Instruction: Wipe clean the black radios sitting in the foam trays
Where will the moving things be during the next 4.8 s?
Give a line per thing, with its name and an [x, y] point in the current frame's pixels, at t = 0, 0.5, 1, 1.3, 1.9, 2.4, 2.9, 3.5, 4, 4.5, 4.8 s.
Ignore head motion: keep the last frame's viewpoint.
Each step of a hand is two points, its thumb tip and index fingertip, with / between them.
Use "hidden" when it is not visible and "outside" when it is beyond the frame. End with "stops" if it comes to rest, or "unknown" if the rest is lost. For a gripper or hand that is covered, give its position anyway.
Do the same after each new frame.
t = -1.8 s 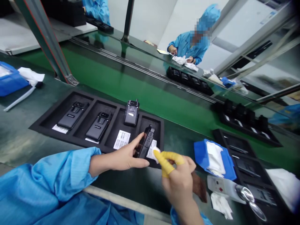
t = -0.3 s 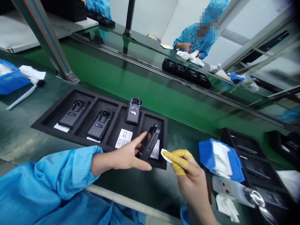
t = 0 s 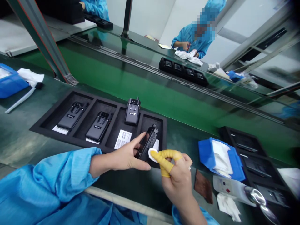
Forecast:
black radio: [149, 143] [148, 143] [147, 142] [152, 132] [147, 126] stops
black radio: [98, 126] [98, 126] [98, 126] [98, 126] [98, 126] [98, 126] [95, 129] [103, 130] [107, 132] [106, 132] [106, 129]
black radio: [72, 116] [72, 116] [72, 116] [72, 116] [74, 117] [70, 119] [64, 113] [73, 118] stops
small white wiping cloth: [153, 154] [179, 146] [185, 147] stops
left hand: [150, 170]/[144, 132] [150, 170]/[144, 132] [151, 173]/[144, 132] [143, 166]/[141, 132] [78, 126]/[70, 107] [70, 124]/[67, 105] [57, 117]/[73, 113] [65, 127]/[76, 107] [68, 126]/[76, 111] [67, 127]/[77, 111] [60, 121]/[76, 113]
right hand: [165, 162]/[152, 153] [185, 157]/[178, 151] [156, 155]/[166, 136] [146, 135]/[164, 122] [124, 130]/[131, 119] [92, 138]/[106, 128] [84, 139]/[99, 125] [87, 141]/[110, 123] [92, 141]/[117, 124] [93, 142]/[117, 124] [98, 136]/[115, 123]

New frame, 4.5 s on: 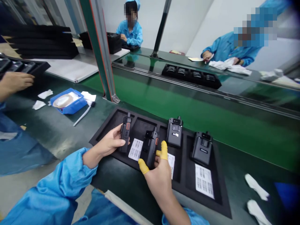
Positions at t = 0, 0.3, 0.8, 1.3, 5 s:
black radio: [150, 149] [152, 146] [162, 146] [164, 148] [148, 125]
black radio: [125, 133] [125, 132] [124, 129] [122, 132] [156, 154]
left hand: [127, 143]/[131, 128] [122, 137]/[129, 129] [119, 138]/[122, 115] [126, 153]/[122, 116] [163, 182]/[150, 130]
right hand: [142, 159]/[162, 142] [150, 154]/[161, 140] [166, 152]/[161, 146] [165, 157]/[161, 154] unknown

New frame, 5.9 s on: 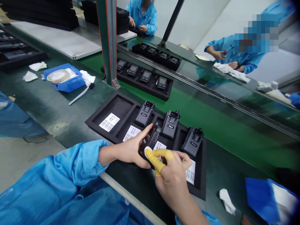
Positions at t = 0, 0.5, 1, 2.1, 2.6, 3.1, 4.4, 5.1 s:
black radio: [193, 142] [193, 142] [193, 142] [193, 142] [193, 142] [193, 142] [193, 142] [194, 131]
black radio: [150, 142] [150, 140] [149, 140] [149, 137] [124, 101] [123, 100] [127, 98] [127, 98]
small white wiping cloth: [148, 152] [146, 155] [155, 154] [170, 157] [170, 158] [171, 160] [286, 216] outside
left hand: [150, 169]/[150, 124] [150, 169]/[150, 123] [150, 167]/[148, 122] [147, 166]/[149, 122] [131, 94]/[127, 97] [123, 95]/[121, 99] [163, 148]/[158, 143] [210, 144]/[212, 120]
right hand: [161, 163]/[142, 151] [162, 163]/[145, 154] [168, 162]/[155, 154] [174, 167]/[169, 160] [173, 167]/[170, 160] [174, 168]/[170, 161] [297, 221]/[287, 206] outside

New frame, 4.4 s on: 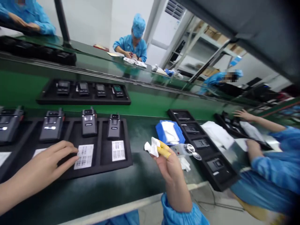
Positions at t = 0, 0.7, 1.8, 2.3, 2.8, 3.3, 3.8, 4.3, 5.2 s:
black radio: [114, 127] [116, 123] [113, 163] [113, 163] [114, 162] [113, 163] [113, 163] [114, 160] [114, 148]
small white wiping cloth: [154, 147] [189, 147] [111, 154] [112, 154] [118, 152] [113, 154] [115, 160] [123, 152] [136, 140]
left hand: [76, 159]/[77, 156] [124, 127]/[117, 109] [110, 174]/[118, 151] [112, 173]/[118, 151] [115, 172]/[119, 151] [112, 173]/[118, 150] [111, 174]/[119, 152] [110, 174]/[118, 151] [117, 159]/[117, 133]
right hand: [156, 146]/[155, 141] [193, 151]/[189, 151] [125, 160]/[113, 160] [125, 163]/[114, 163] [126, 166]/[118, 173] [128, 161]/[115, 163] [131, 162]/[115, 162] [134, 159]/[123, 158] [142, 147]/[139, 153]

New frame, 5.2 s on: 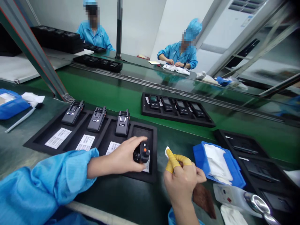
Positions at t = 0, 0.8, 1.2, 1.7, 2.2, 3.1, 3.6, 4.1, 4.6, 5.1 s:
black radio: [142, 152] [145, 135] stops
black radio: [122, 123] [124, 123] [117, 131] [117, 153] [117, 156] [117, 154] [118, 154] [116, 156] [118, 154] [125, 122]
small white wiping cloth: [167, 152] [165, 152] [162, 152] [125, 148] [118, 151] [121, 145] [128, 146] [118, 151] [129, 156] [143, 151]
left hand: [144, 165]/[149, 138] [133, 124]/[127, 108] [121, 139]/[117, 111] [114, 164]/[124, 142] [115, 164]/[125, 143] [120, 161]/[124, 143] [115, 162]/[124, 142] [116, 162]/[123, 143] [115, 162]/[123, 143] [130, 125]/[123, 113]
right hand: [174, 163]/[169, 168] [170, 162]/[166, 160] [168, 160]/[164, 156] [133, 159]/[124, 154] [129, 159]/[118, 159] [126, 157]/[122, 163] [133, 158]/[128, 165] [130, 159]/[117, 156] [140, 163]/[129, 160] [151, 161]/[144, 156]

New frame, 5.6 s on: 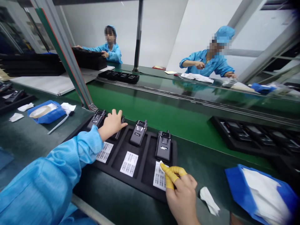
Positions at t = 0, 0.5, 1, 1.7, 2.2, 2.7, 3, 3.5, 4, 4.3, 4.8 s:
black radio: [118, 127] [110, 135] [105, 147] [107, 148] [106, 147] [107, 146] [105, 144] [105, 146] [103, 143] [104, 144] [106, 137]
small white wiping cloth: [162, 165] [156, 162] [113, 142] [111, 146] [110, 143] [113, 141] [117, 140] [110, 143] [118, 147] [136, 165] [137, 165]
left hand: [129, 122]/[122, 111] [117, 143]/[117, 126] [110, 158]/[119, 138] [113, 159]/[120, 140] [113, 159]/[119, 139] [117, 159]/[119, 139] [114, 155]/[118, 138] [112, 157]/[118, 138] [112, 154]/[117, 136] [112, 155]/[117, 136] [117, 148]/[116, 126]
right hand: [171, 178]/[163, 169] [163, 172]/[157, 167] [121, 148]/[113, 142] [119, 151]/[110, 152] [118, 149]/[111, 147] [116, 151]/[111, 156] [122, 149]/[118, 155] [120, 149]/[109, 148] [130, 151]/[117, 148] [144, 172]/[139, 172] [144, 171]/[140, 172]

